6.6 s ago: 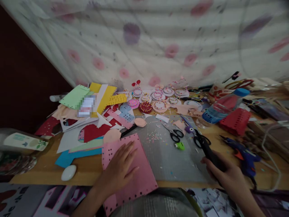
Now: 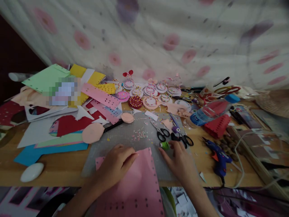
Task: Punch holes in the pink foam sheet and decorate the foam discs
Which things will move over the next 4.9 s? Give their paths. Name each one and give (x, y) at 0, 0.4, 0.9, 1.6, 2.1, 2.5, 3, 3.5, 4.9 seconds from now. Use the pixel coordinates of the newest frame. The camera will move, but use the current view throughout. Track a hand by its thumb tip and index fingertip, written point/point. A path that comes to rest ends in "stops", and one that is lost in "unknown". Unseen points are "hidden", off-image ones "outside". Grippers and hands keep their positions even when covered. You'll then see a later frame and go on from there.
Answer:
pink foam sheet with punched holes: (131, 187) (118, 193) (133, 185) (129, 187) (130, 187) (130, 185) (133, 178) (130, 175) (124, 175)
small green craft punch: (164, 145) (164, 152) (166, 167) (148, 167) (143, 169) (141, 166) (138, 153) (139, 153) (143, 154)
left hand: (136, 154)/(131, 164) (137, 158)/(130, 165) (116, 155)/(113, 156) (127, 170)/(130, 172) (129, 167)/(132, 170) (127, 166)/(132, 169) (128, 151)/(131, 152) (126, 151)/(128, 151) (119, 148)/(121, 149)
right hand: (161, 148)/(166, 145) (164, 154)/(160, 146) (166, 174)/(161, 163) (155, 176)/(150, 167) (149, 181)/(145, 172) (143, 180)/(143, 170) (141, 160)/(141, 158) (140, 163)/(141, 158) (144, 166)/(145, 159)

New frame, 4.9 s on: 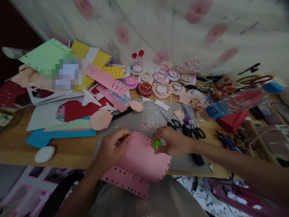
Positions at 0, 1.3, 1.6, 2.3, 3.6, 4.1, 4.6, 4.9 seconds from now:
pink foam sheet with punched holes: (137, 163) (135, 165) (132, 161) (131, 159) (146, 166) (149, 171) (152, 176) (151, 173)
small green craft punch: (156, 144) (161, 147) (163, 145) (166, 143) (164, 118) (161, 142) (159, 148) (165, 140)
left hand: (130, 136)/(132, 137) (123, 132)/(125, 132) (122, 132)/(123, 132) (119, 130)/(119, 129) (128, 143)/(128, 142) (139, 145)/(141, 146) (146, 150)/(152, 150) (142, 147)/(147, 147)
right hand: (155, 155)/(155, 148) (160, 157)/(161, 151) (162, 157)/(162, 149) (164, 153)/(164, 147) (165, 114)/(160, 120) (160, 153)/(155, 142) (159, 158)/(152, 148) (163, 150)/(160, 139)

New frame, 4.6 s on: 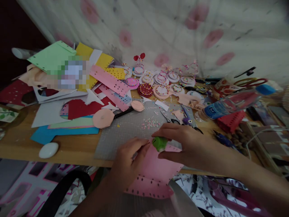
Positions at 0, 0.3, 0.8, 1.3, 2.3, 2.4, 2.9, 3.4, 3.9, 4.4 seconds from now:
pink foam sheet with punched holes: (153, 169) (151, 166) (146, 164) (137, 157) (149, 159) (148, 159) (151, 164) (141, 147) (139, 157) (142, 147)
small green craft punch: (159, 143) (165, 135) (167, 129) (183, 142) (176, 135) (176, 138) (169, 148) hidden hidden hidden
left hand: (147, 145)/(153, 146) (143, 142)/(148, 143) (135, 146)/(131, 130) (121, 138)/(112, 122) (145, 139)/(136, 146) (143, 140)/(136, 147) (146, 147)/(151, 148) (130, 130)/(127, 134) (121, 130)/(118, 130) (131, 147)/(128, 136)
right hand: (159, 153)/(152, 143) (163, 145)/(161, 135) (163, 136)/(163, 129) (181, 137)/(175, 135) (178, 136)/(167, 126) (175, 144)/(168, 130) (164, 160)/(159, 140) unknown

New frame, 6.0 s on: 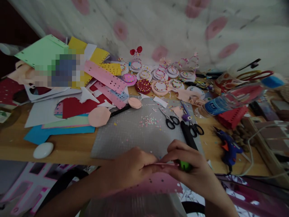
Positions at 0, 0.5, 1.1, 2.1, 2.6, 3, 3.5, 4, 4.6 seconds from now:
pink foam sheet with punched holes: (154, 181) (159, 181) (158, 183) (156, 179) (156, 176) (154, 166) (156, 156) (151, 158) (117, 179)
small green craft punch: (184, 165) (205, 160) (166, 152) (156, 149) (153, 146) (151, 136) (151, 127) (156, 117) hidden
left hand: (164, 169)/(150, 181) (132, 151)/(127, 164) (147, 156)/(150, 158) (147, 147)/(150, 150) (147, 142)/(150, 146) (157, 145)/(153, 129) (154, 133)/(154, 124) (141, 136)/(140, 138) (104, 157)/(103, 159)
right hand: (161, 164)/(161, 167) (185, 157)/(191, 166) (164, 161)/(165, 142) (155, 164)/(150, 151) (154, 155)/(151, 150) (154, 141)/(148, 140) (149, 133)/(148, 131) (155, 123)/(152, 118) (153, 118)/(151, 118)

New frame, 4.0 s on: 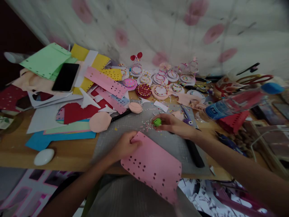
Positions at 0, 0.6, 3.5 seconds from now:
pink foam sheet with punched holes: (152, 165) (117, 194) (2, 131)
small green craft punch: (157, 122) hidden (153, 108)
left hand: (142, 141)/(141, 144) (105, 164)/(104, 165) (42, 140)/(26, 127)
right hand: (156, 129)/(153, 123) (155, 122)/(152, 123) (145, 115)/(144, 115)

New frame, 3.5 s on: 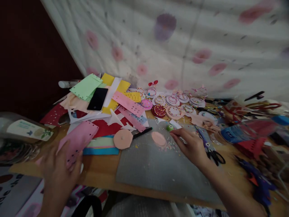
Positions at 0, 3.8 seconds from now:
pink foam sheet with punched holes: (72, 145) (92, 143)
left hand: (87, 153)/(78, 141) (154, 167)/(151, 153)
right hand: (171, 136)/(169, 135) (196, 127)/(198, 126)

